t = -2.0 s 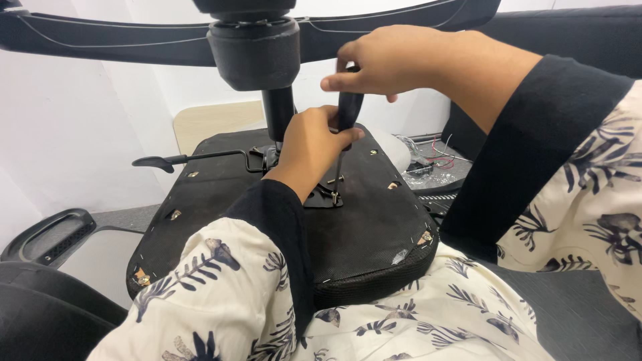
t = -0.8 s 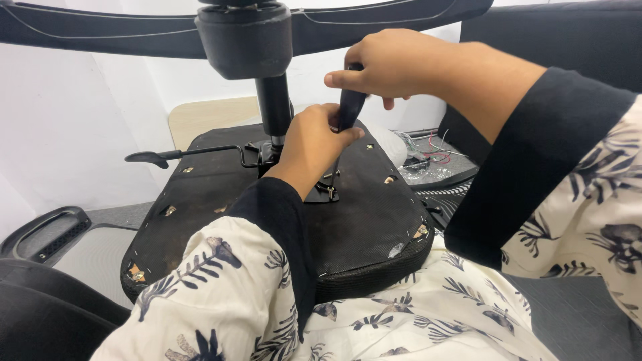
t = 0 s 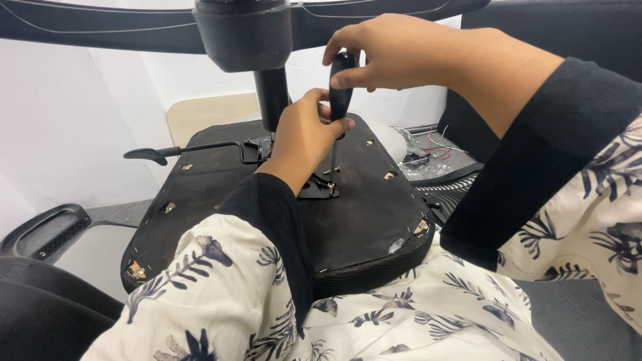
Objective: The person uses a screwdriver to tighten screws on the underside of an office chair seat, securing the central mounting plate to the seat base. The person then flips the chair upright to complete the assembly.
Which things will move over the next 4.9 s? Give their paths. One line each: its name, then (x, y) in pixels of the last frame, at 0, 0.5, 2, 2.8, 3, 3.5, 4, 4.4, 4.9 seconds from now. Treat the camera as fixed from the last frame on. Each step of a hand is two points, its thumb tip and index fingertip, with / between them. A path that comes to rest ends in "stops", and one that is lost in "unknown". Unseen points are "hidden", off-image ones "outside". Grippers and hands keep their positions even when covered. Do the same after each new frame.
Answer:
black-handled screwdriver: (338, 110) (349, 111) (334, 104) (344, 104) (335, 98) (330, 98) (328, 102) (322, 99) (321, 95)
left hand: (352, 123)/(333, 101) (359, 129)/(349, 114) (361, 95)/(354, 100) (369, 97)/(359, 108) (357, 105)/(360, 115) (352, 100)/(350, 113) (352, 83)/(335, 90) (356, 101)/(336, 117) (345, 84)/(340, 99)
right hand: (332, 81)/(335, 55) (340, 71)/(380, 83) (316, 83)/(367, 86) (312, 66)/(330, 59) (314, 78)/(326, 71) (317, 68)/(348, 72) (317, 62)/(347, 72) (304, 74)/(324, 70) (305, 89)/(308, 59)

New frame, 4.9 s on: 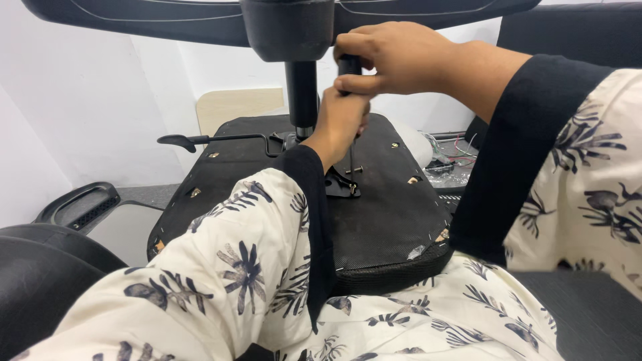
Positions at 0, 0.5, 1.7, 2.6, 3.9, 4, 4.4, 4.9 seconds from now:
black-handled screwdriver: (350, 94) (374, 100) (358, 112) (366, 107) (369, 116) stops
left hand: (375, 85)/(369, 100) (404, 86)/(376, 80) (383, 119)/(361, 105) (388, 120)/(363, 102) (367, 135)/(363, 122) (379, 134)/(365, 122) (376, 135)/(350, 107) (376, 143)/(358, 124)
right hand: (336, 87)/(340, 58) (358, 65)/(400, 75) (339, 77)/(371, 79) (380, 64)/(360, 55) (371, 66)/(382, 55) (361, 79)/(376, 59) (372, 72)/(356, 63) (367, 72)/(363, 66)

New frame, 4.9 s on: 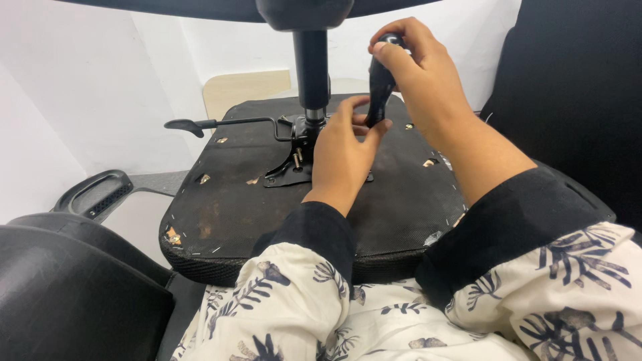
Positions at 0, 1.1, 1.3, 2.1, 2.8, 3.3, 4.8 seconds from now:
left hand: (389, 124)/(369, 105) (396, 119)/(380, 107) (393, 116)/(379, 93) (382, 112)/(382, 100) (381, 108)/(373, 96) (380, 115)/(370, 95) (400, 102)/(377, 85)
right hand: (380, 47)/(375, 40) (369, 59)/(400, 39) (378, 44)/(402, 26) (369, 54)/(371, 36) (373, 52)/(385, 29) (383, 51)/(383, 31) (366, 51)/(369, 43)

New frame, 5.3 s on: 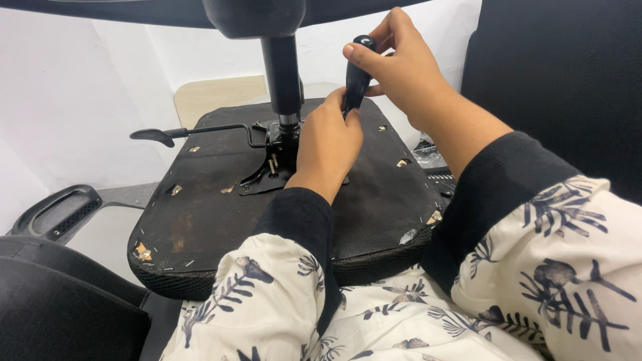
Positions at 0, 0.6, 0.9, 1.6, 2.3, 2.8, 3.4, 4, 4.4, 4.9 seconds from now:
black-handled screwdriver: (354, 96) (345, 97) (346, 106) (350, 102) (339, 105) (350, 98) (352, 101) (344, 104) (349, 110) (340, 103)
left hand: (358, 108)/(348, 87) (350, 109)/(338, 86) (365, 121)/(350, 113) (356, 122)/(344, 100) (348, 126)/(338, 118) (358, 125)/(344, 115) (360, 120)/(346, 112) (353, 120)/(338, 108) (369, 126)/(346, 114) (347, 124)/(337, 111)
right hand: (348, 47)/(367, 41) (343, 59)/(348, 43) (321, 71)/(343, 46) (338, 55)/(347, 44) (338, 58)/(329, 39) (349, 43)/(363, 45) (340, 47)/(361, 59) (346, 58)/(332, 49) (333, 81)/(343, 45) (330, 67)/(335, 49)

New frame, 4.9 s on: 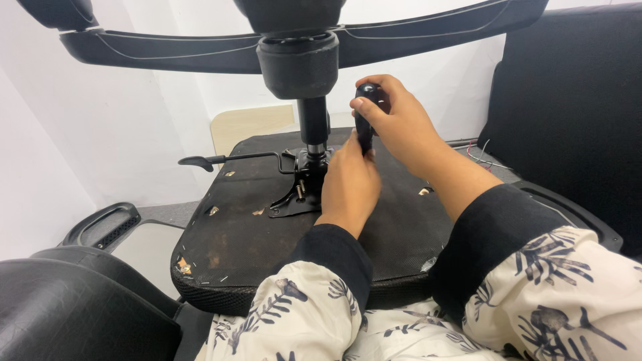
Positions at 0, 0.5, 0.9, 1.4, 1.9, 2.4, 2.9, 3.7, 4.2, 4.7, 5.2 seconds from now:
left hand: (370, 153)/(361, 142) (374, 144)/(361, 136) (383, 145)/(358, 127) (367, 148)/(363, 139) (375, 156)/(364, 136) (385, 157)/(370, 143) (384, 151)/(375, 141) (381, 150)/(371, 144) (379, 136)/(374, 162) (388, 124)/(364, 114) (395, 134)/(392, 123)
right hand: (355, 104)/(360, 87) (355, 100)/(353, 77) (347, 108)/(361, 89) (359, 105)/(357, 87) (369, 99)/(379, 69) (348, 113)/(378, 95) (365, 81)/(363, 84) (349, 112)/(371, 88) (339, 113)/(371, 107) (344, 104)/(386, 112) (355, 89)/(360, 93)

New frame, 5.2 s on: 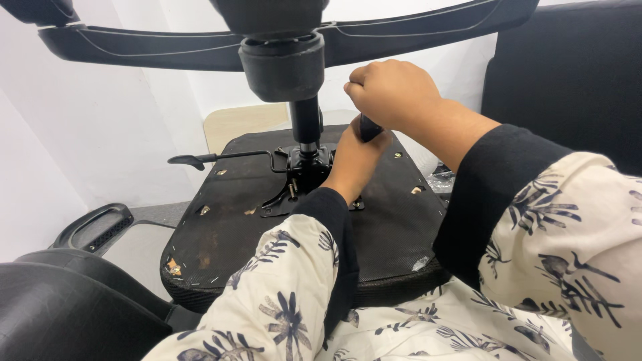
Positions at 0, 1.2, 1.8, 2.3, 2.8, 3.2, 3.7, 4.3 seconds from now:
left hand: (390, 132)/(386, 121) (387, 121)/(380, 121) (385, 121)/(379, 136) (386, 124)/(365, 118) (390, 127)/(368, 122) (386, 125)/(359, 121) (384, 119)/(365, 121) (389, 132)/(379, 144)
right hand: (349, 86)/(355, 90) (350, 88)/(360, 96) (339, 92)/(341, 90) (354, 89)/(371, 100) (348, 92)/(365, 88) (344, 92)/(360, 90) (344, 92)/(352, 98) (341, 103)/(355, 99)

